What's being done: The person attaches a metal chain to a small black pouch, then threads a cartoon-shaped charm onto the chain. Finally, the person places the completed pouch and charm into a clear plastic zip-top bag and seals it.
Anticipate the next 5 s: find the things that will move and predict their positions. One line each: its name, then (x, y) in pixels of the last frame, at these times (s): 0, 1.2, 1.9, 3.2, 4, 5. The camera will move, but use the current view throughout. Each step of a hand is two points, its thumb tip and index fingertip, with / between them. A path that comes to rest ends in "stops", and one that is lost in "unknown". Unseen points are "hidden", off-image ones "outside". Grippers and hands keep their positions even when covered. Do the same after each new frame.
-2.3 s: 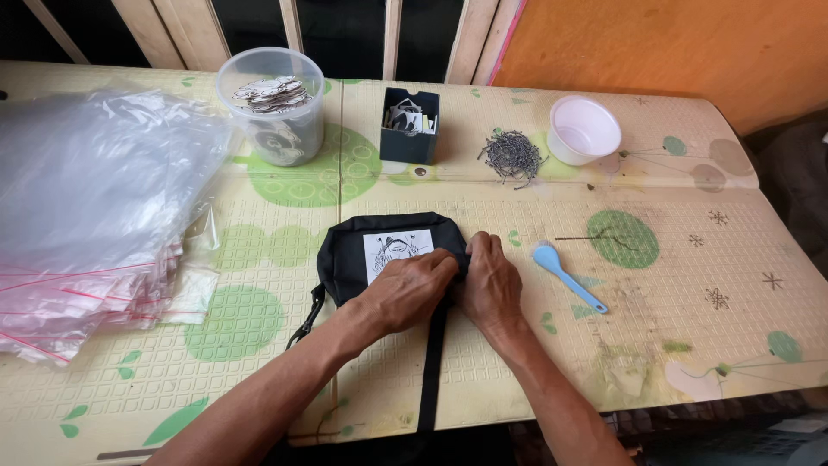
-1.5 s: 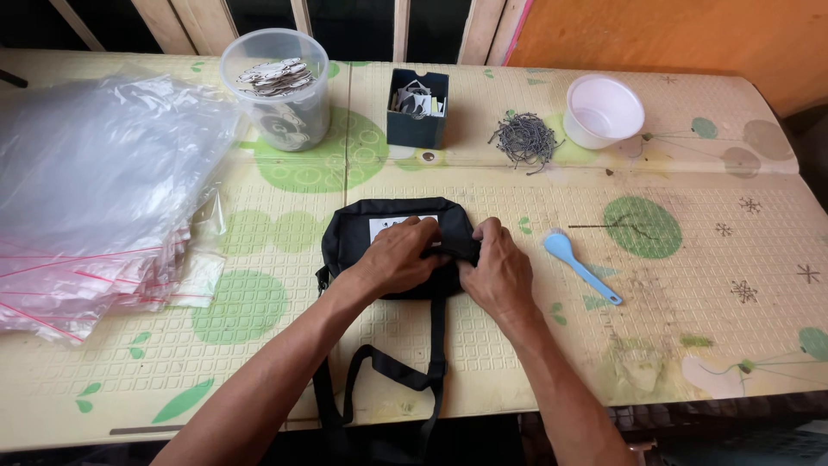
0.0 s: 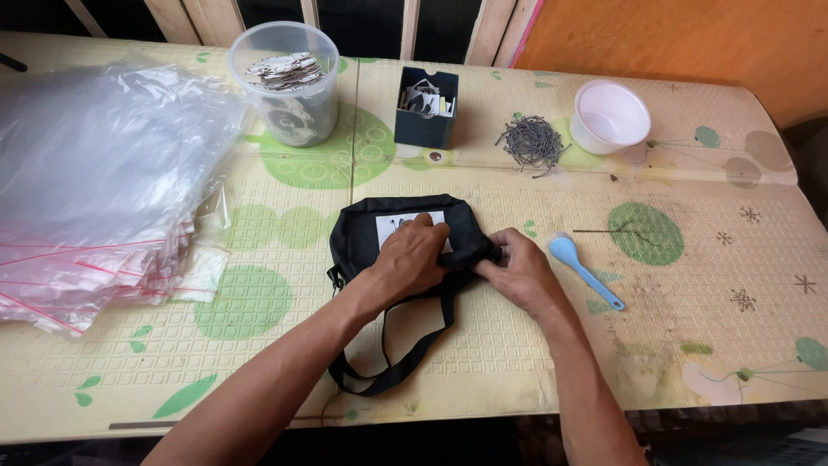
left hand: (445, 265)/(436, 252) (458, 252)/(437, 247) (454, 273)/(433, 254) (436, 271)/(433, 259) (443, 289)/(433, 259) (340, 269)/(348, 269)
right hand: (480, 266)/(484, 245) (449, 262)/(491, 241) (462, 275)/(489, 240) (471, 270)/(500, 243) (476, 264)/(493, 242) (356, 301)/(370, 297)

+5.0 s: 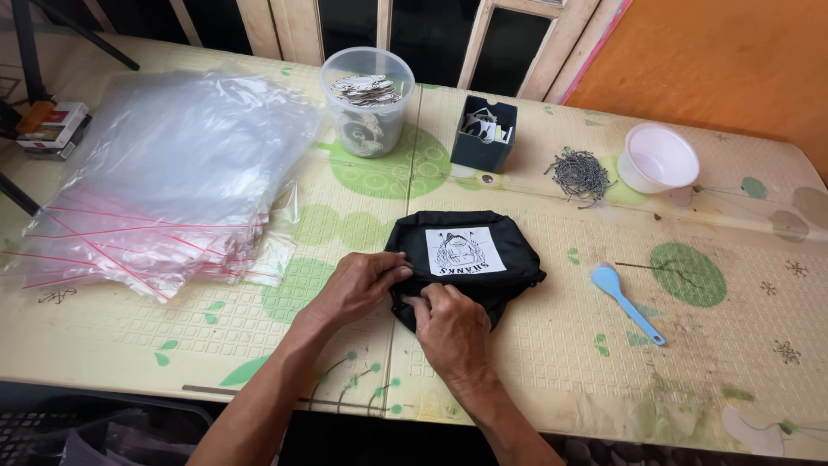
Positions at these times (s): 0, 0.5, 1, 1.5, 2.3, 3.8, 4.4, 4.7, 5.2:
left hand: (404, 268)/(409, 270) (406, 272)/(410, 277) (406, 281)/(415, 271) (397, 280)/(403, 267) (477, 295)/(479, 286) (495, 287)/(493, 283) (496, 273)/(493, 270) (497, 287)/(493, 285) (497, 288)/(493, 287)
right hand: (411, 301)/(424, 298) (411, 293)/(417, 296) (436, 299)/(442, 312) (503, 304)/(513, 314) (518, 287)/(534, 278) (515, 292)/(543, 273) (515, 272)/(538, 249) (521, 282)/(527, 246) (520, 274)/(529, 252)

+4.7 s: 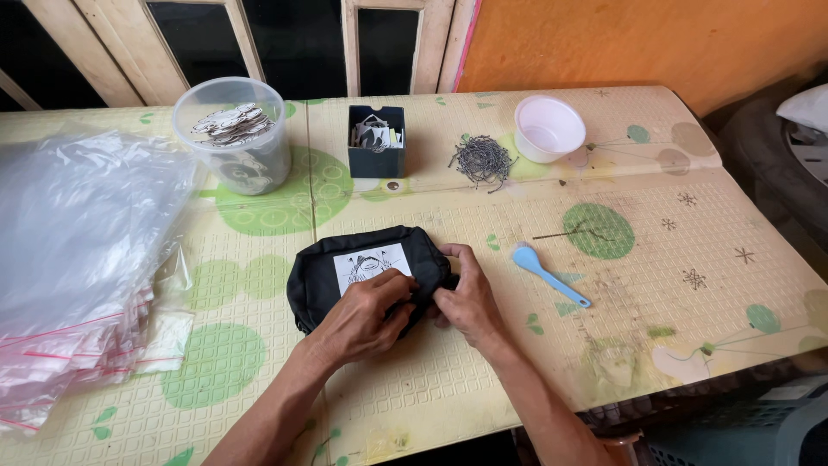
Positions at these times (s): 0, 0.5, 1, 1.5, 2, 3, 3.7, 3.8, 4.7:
left hand: (410, 307)/(404, 306) (411, 307)/(406, 308) (409, 314)/(415, 300) (409, 309)/(411, 307) (408, 307)/(411, 303) (378, 327)/(377, 333) (397, 347)/(374, 334) (393, 347)/(375, 334) (385, 306)/(379, 300)
right hand: (437, 292)/(437, 251) (435, 282)/(441, 257) (431, 312)/(462, 285) (439, 315)/(442, 319) (417, 323)/(418, 324) (441, 323)/(448, 328) (433, 328)/(442, 335) (424, 327)/(441, 318) (473, 289)/(466, 276)

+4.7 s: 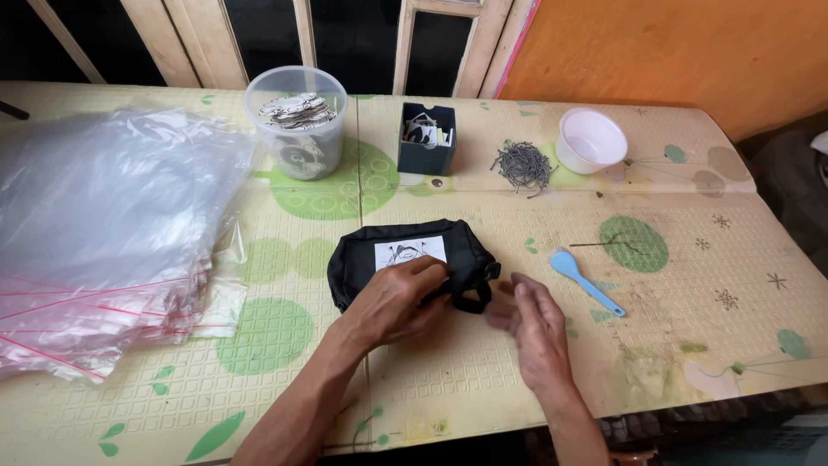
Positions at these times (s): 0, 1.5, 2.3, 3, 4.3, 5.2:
metal ball chain: hidden hidden hidden hidden (524, 136) (487, 174)
white plastic bowl: (591, 140) (591, 140) (591, 140) (609, 130) stops
left hand: (440, 293)/(436, 287) (480, 330)/(481, 278) (477, 314)/(478, 267) (470, 317)/(473, 270) (469, 311)/(471, 269) (435, 177)/(440, 152)
right hand: (521, 286)/(511, 274) (548, 178)/(545, 184) (531, 147)/(526, 154) (610, 157)/(605, 142) (530, 127)/(528, 131) (480, 143)/(486, 164)

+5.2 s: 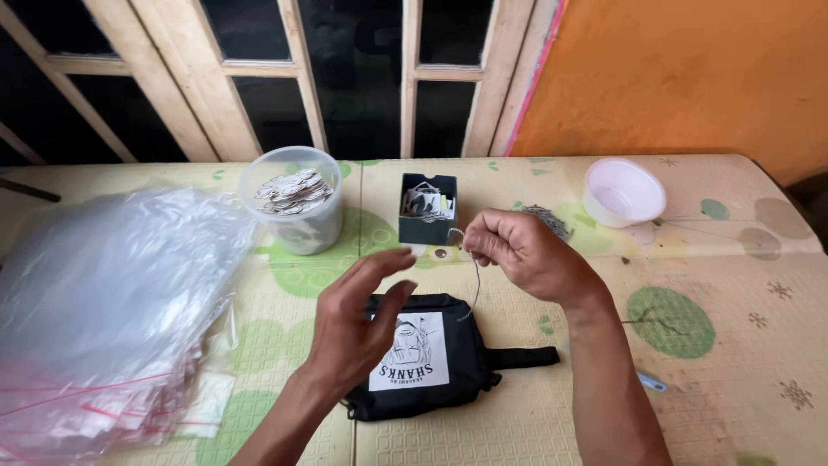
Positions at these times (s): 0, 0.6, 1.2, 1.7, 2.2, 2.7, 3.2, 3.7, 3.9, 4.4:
metal ball chain: (475, 269) (410, 280) (417, 290) (415, 289) (414, 291) (413, 294) (407, 293) (402, 295) (403, 294) (392, 284)
left hand: (410, 284)/(413, 258) (412, 273)/(413, 262) (417, 292)/(418, 277) (413, 293)/(416, 285) (417, 294)/(416, 297) (412, 295)/(413, 297) (406, 292)/(407, 294) (410, 294)/(412, 295) (413, 294)/(413, 289) (385, 276)/(381, 256)
right hand: (465, 237)/(474, 257) (408, 249)/(412, 266) (418, 261)/(424, 255) (414, 259)/(417, 258) (414, 260)/(416, 260) (408, 270)/(423, 260) (409, 262)/(405, 265) (400, 266)/(395, 271) (402, 267)/(398, 273) (390, 286)/(408, 259)

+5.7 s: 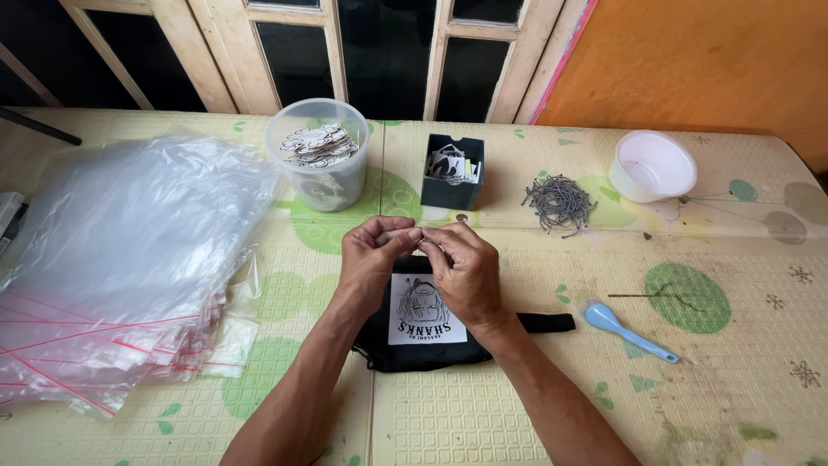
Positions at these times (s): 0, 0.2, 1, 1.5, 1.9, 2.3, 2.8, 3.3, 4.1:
metal ball chain: (422, 237) (424, 237) (476, 297) (508, 359) (503, 368) (497, 368) (495, 368) (501, 364) (516, 353)
left hand: (418, 230)/(410, 222) (422, 232)/(412, 225) (471, 293)/(468, 275) (480, 367)/(491, 351) (474, 351)/(482, 351) (477, 355)/(488, 355) (476, 359)/(485, 357) (487, 360)/(488, 356) (490, 355)/(492, 355)
right hand: (417, 238)/(418, 231) (424, 237)/(420, 238) (480, 297)/(476, 298) (516, 364)/(511, 363) (500, 368)/(499, 368) (494, 365)/(494, 367) (492, 367)/(493, 368) (505, 364)/(504, 366) (521, 363)/(516, 365)

